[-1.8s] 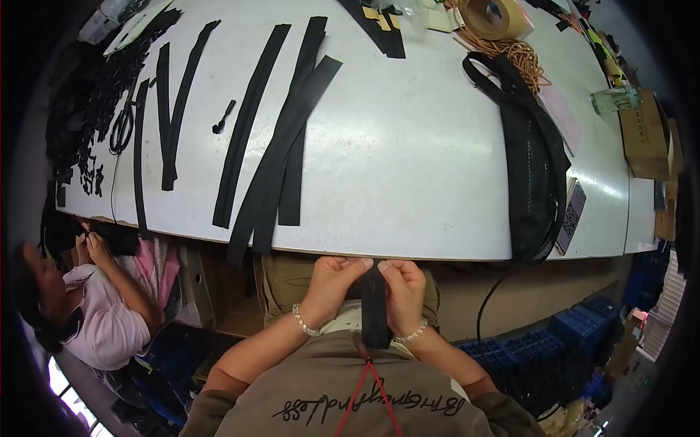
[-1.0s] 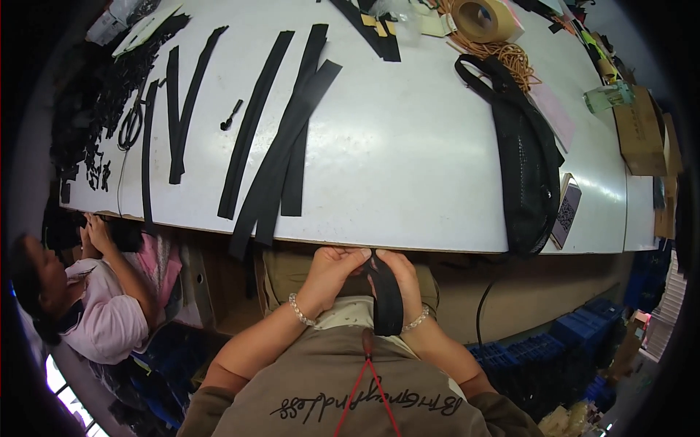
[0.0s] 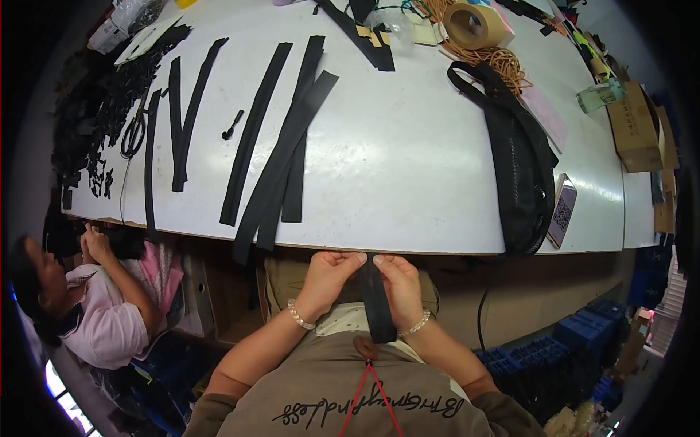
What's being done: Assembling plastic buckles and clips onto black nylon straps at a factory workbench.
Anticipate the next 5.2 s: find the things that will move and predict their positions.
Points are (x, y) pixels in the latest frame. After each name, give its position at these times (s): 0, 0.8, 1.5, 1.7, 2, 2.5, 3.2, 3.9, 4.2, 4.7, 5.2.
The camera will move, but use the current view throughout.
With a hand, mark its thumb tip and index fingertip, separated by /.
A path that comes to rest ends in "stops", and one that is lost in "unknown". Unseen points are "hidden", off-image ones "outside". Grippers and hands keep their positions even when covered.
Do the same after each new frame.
black zipper strip with slider: (376, 306) (375, 315) (353, 316) (356, 306) (359, 302) (366, 298) (357, 319) (363, 308) (357, 305) (364, 299) (364, 299)
left hand: (364, 259)/(366, 259) (359, 269)/(362, 267) (361, 277)/(361, 275) (361, 262)/(362, 262) (364, 257)/(370, 261) (366, 259)/(373, 260) (360, 282)/(359, 276) (364, 269)/(361, 264) (362, 261)/(363, 261) (361, 260)/(365, 264) (361, 259)/(366, 257)
right hand: (379, 260)/(376, 258) (376, 272)/(376, 267) (372, 282)/(372, 280) (375, 264)/(374, 262) (376, 258)/(375, 259) (380, 258)/(380, 262) (377, 282)/(378, 274) (374, 269)/(374, 265) (374, 262)/(373, 260) stops

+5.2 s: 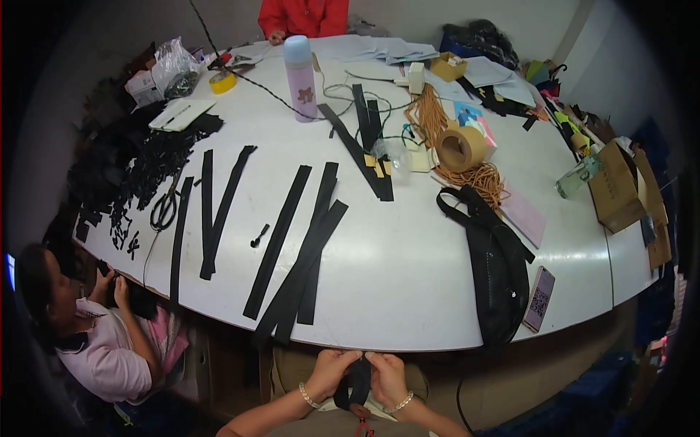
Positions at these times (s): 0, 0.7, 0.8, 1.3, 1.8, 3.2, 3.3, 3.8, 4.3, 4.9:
black zipper strip with slider: (360, 385) (350, 407) (351, 410) (357, 407) (354, 397) (370, 389) (360, 386) (342, 356) (350, 356) (333, 350)
left hand: (359, 353)/(363, 352) (357, 363)/(360, 353) (356, 356)/(361, 344) (359, 346)/(363, 334) (362, 331)/(362, 330) (363, 300)/(364, 310) (349, 293)/(351, 305) (348, 307)/(352, 296) (350, 302)/(355, 286) (342, 293)/(348, 297)
right hand: (369, 354)/(368, 355) (378, 362)/(369, 351) (372, 360)/(366, 340) (368, 342)/(365, 332) (362, 335)/(357, 327) (366, 328)/(364, 324) (363, 339)/(361, 337) (356, 334)/(356, 329) (360, 332)/(357, 327) (354, 316)/(350, 310)

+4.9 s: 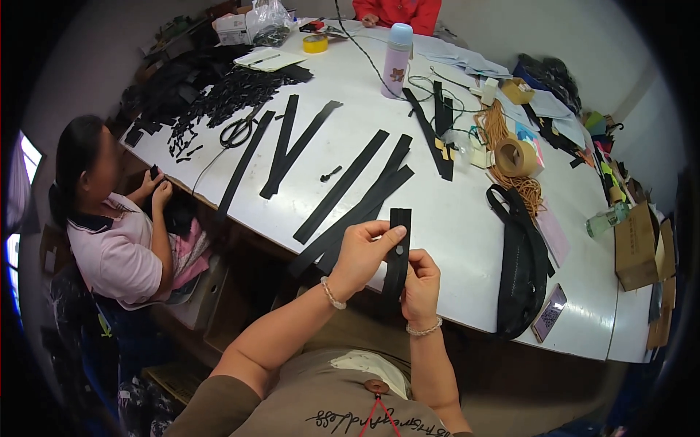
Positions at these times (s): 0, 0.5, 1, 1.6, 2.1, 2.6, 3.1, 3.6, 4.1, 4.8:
black zipper strip with slider: (396, 262) (284, 125) (297, 129) (290, 138) (295, 154) stops
black zipper strip: (342, 186) (342, 186) (342, 186) (342, 186) (342, 186) (349, 179) (384, 258) (403, 324) (404, 321) (410, 332)
black zipper slider with pull tab: (330, 174) (330, 174) (330, 174) (330, 174) (330, 174) (330, 174) (330, 174) (327, 173) (399, 263) (406, 292)
left hand: (402, 232)/(404, 239) (299, 65)/(303, 78) (297, 153)/(284, 139) (279, 144)/(275, 144) (330, 193)/(325, 184) (364, 164)/(354, 156) (386, 271)/(385, 254) (324, 176)/(321, 166) (391, 265)/(399, 266) (406, 295)/(413, 290)
right hand: (402, 260)/(399, 255) (334, 329)/(328, 305) (374, 330)/(369, 320) (366, 332)/(360, 324) (366, 329)/(360, 323) (364, 329)/(359, 322) (421, 276)/(414, 254) (443, 291)/(430, 290) (414, 295)/(411, 287) (417, 301)/(417, 297)

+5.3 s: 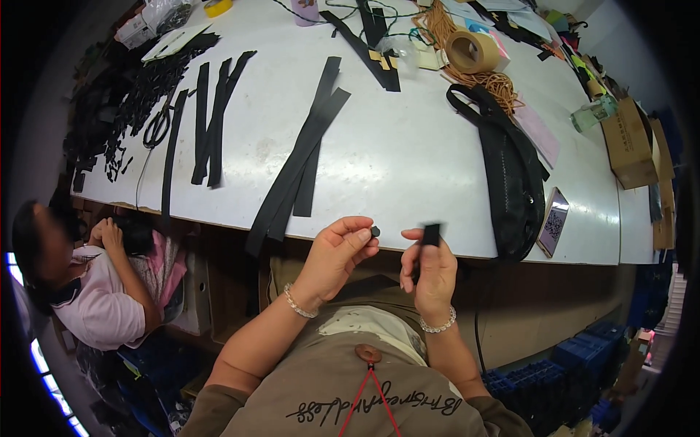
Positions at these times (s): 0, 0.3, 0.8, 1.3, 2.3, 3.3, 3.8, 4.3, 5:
black zipper strip: (407, 284) (401, 284) (397, 287) (395, 285) (330, 204) (383, 318) (380, 310) (367, 316) (349, 282)
black zipper slider with pull tab: (374, 232) (373, 203) (365, 195) (355, 188) stops
left hand: (367, 233)/(372, 229) (371, 203)/(377, 198) (361, 193)/(368, 188) (395, 228)/(400, 235) (252, 134)/(262, 133) (372, 259)/(381, 251) (379, 254)/(380, 259) (357, 285)/(354, 283) (336, 233)/(347, 241)
right hand: (427, 244)/(410, 232) (420, 242)/(398, 235) (417, 240)/(394, 237) (411, 237)/(388, 234) (400, 274)/(389, 252) (404, 263)/(405, 276) (386, 264)/(385, 268) (369, 286)/(371, 283) (365, 241)/(365, 230)

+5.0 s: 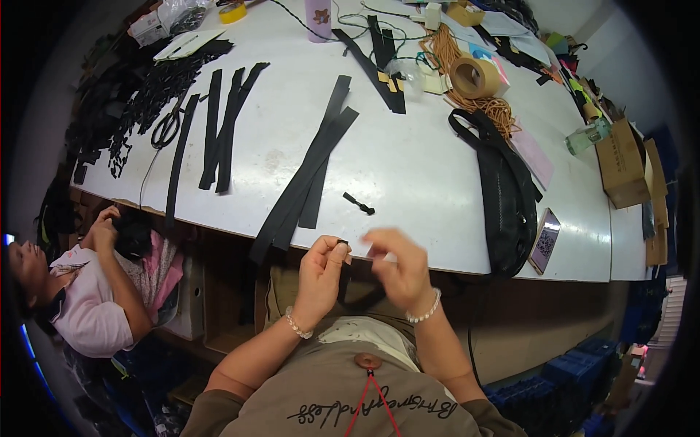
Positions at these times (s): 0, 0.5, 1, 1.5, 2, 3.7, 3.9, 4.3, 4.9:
black zipper strip: (350, 293) (354, 287) (372, 293) (375, 289) (379, 281) (374, 280) (361, 279) (370, 282) (371, 285)
black zipper slider with pull tab: (359, 204) (376, 204) (416, 224) (403, 249) (406, 251) (377, 266) stops
left hand: (341, 246)/(351, 255) (355, 267)/(364, 244) (369, 272)/(374, 248) (364, 276)/(370, 255) (368, 278)/(373, 258) (372, 274)/(371, 264) (372, 275)/(372, 262) (371, 276)/(374, 265) (372, 279)/(374, 269)
right hand: (369, 254)/(369, 244) (378, 221)/(382, 215) (444, 228)/(429, 223) (417, 247)/(404, 240) (404, 258)/(403, 244) (388, 275)/(390, 258) (385, 274)/(389, 261) (392, 266)/(396, 258) (385, 276)/(388, 263)

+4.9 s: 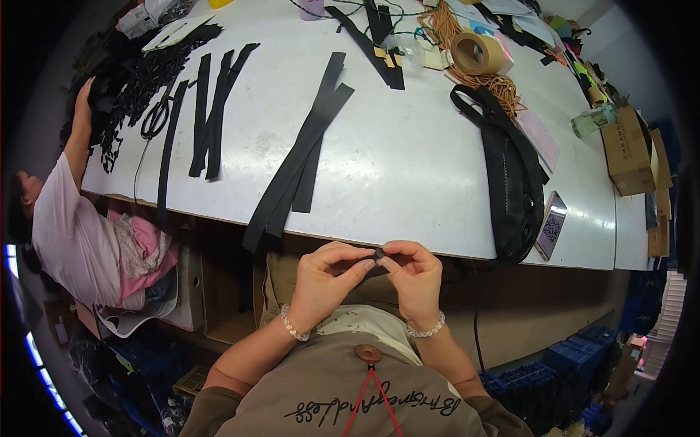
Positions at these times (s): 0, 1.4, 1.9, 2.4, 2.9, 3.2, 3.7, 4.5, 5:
black zipper strip: (370, 271) (366, 279) (370, 278) (377, 281) (379, 280) (377, 279) (379, 279) (377, 284) (377, 285)
black zipper slider with pull tab: (378, 253) (375, 262) (380, 262) (387, 262) (386, 257) (391, 254) (388, 257) (385, 266) (384, 268)
left hand: (370, 265)/(373, 254) (368, 272)/(367, 263) (370, 271)/(369, 265) (373, 276)/(373, 267) (375, 271)/(372, 266) (373, 269)/(372, 263) (375, 271)/(372, 266) (374, 277)/(372, 272) (374, 276)/(373, 272)
right hand: (384, 262)/(387, 248) (383, 271)/(383, 259) (385, 272)/(387, 261) (392, 267)/(395, 256) (390, 262)/(382, 249) (398, 260)/(386, 245) (390, 266)/(387, 250) (388, 273)/(386, 259) (385, 275)/(385, 262)

